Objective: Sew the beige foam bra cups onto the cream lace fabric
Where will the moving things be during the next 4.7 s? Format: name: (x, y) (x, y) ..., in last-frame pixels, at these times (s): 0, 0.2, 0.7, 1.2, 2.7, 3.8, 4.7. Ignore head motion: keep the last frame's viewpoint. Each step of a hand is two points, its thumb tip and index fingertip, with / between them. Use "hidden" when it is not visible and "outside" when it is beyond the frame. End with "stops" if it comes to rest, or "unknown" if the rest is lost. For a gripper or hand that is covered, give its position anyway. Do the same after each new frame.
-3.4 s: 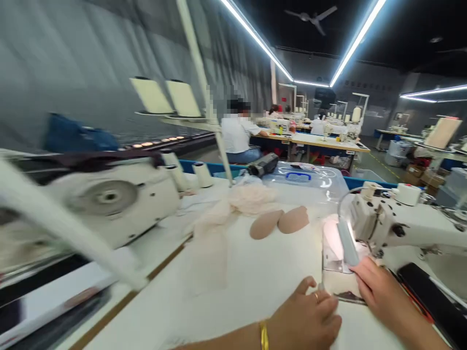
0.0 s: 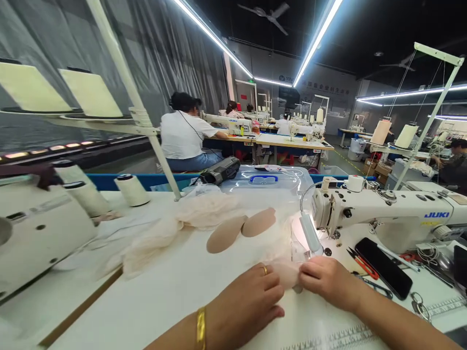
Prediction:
sheer cream lace piece: (281, 276) (298, 265) (302, 265) (305, 264) (300, 244) (288, 310) (296, 304)
beige foam bra cup: (282, 277) (299, 266) (305, 265) (307, 264) (303, 244) (289, 316) (299, 305)
left hand: (276, 294)/(273, 304) (283, 274)/(291, 285) (295, 264)/(299, 276) (303, 264)/(306, 270) (295, 248)/(303, 256) unknown
right hand: (301, 278)/(302, 288) (312, 267)/(309, 276) (321, 266)/(314, 273) (321, 265)/(317, 273) (327, 261)/(323, 267) (301, 300)/(298, 273) (310, 296)/(316, 265)

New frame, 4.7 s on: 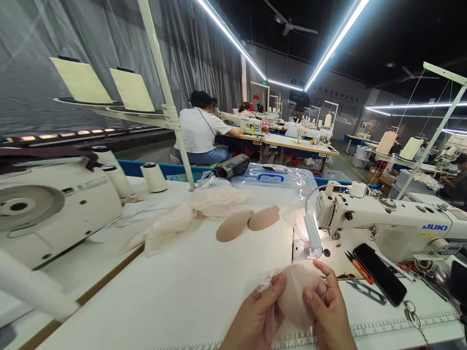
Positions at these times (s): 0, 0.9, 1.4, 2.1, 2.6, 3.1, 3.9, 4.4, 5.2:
sheer cream lace piece: (294, 297) (294, 287) (315, 289) (317, 289) (315, 286) (310, 276) (309, 263) stops
beige foam bra cup: (298, 297) (297, 286) (310, 283) (311, 278) (310, 275) (308, 266) (307, 256) stops
right hand: (307, 290)/(315, 264) (304, 300)/(314, 264) (314, 273)/(308, 281) (325, 261)/(318, 268) (325, 262)/(317, 269) (326, 262)/(315, 268) (332, 253)/(324, 254) (332, 252)/(324, 254) (330, 258)/(324, 263)

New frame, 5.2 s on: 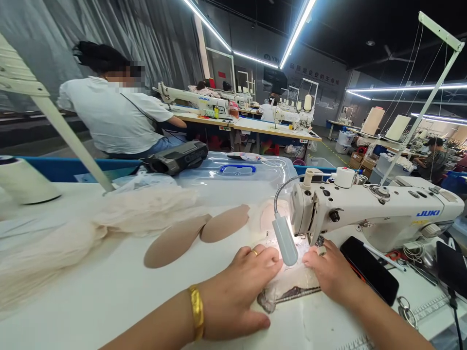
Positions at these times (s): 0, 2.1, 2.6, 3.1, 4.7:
sheer cream lace piece: (290, 272) (285, 263) (286, 264) (283, 261) (266, 233)
beige foam bra cup: (289, 269) (285, 260) (286, 261) (283, 258) (273, 234)
right hand: (315, 262)/(308, 270) (313, 257)/(308, 263) (311, 258)/(306, 258) (312, 257)/(307, 260) (306, 266)/(300, 269)

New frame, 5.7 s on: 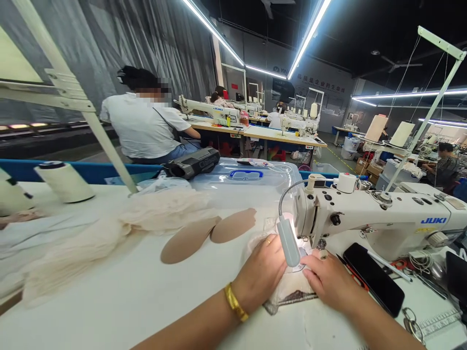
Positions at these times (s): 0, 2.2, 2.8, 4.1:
sheer cream lace piece: (73, 255) (95, 235) (229, 337) (251, 328)
left hand: (284, 256)/(285, 269) (137, 239)/(158, 234) outside/(242, 298) outside
right hand: (309, 270)/(302, 272) (355, 290)/(343, 290) (363, 312)/(356, 306) outside/(263, 345)

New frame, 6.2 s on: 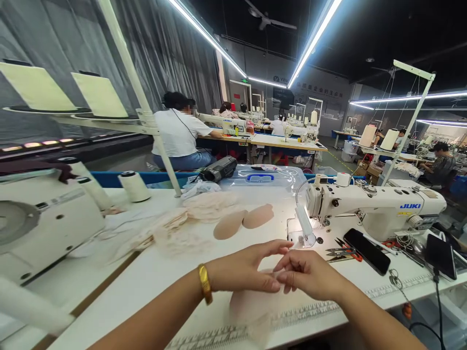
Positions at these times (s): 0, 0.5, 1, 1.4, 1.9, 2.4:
sheer cream lace piece: (255, 306) (273, 246) (293, 254) (298, 256) (299, 255) (301, 251)
beige foam bra cup: (254, 295) (272, 243) (294, 250) (299, 251) (301, 249) (303, 245)
left hand: (280, 289)/(289, 256) (265, 250)/(260, 259) (287, 258)/(284, 270) (291, 257)/(294, 264) (294, 257)/(299, 262) (300, 243)/(304, 248)
right hand: (274, 278)/(277, 277) (295, 252)/(282, 256) (306, 256)/(299, 262) (310, 259)/(304, 267) (311, 259)/(303, 264) (314, 251)/(311, 256)

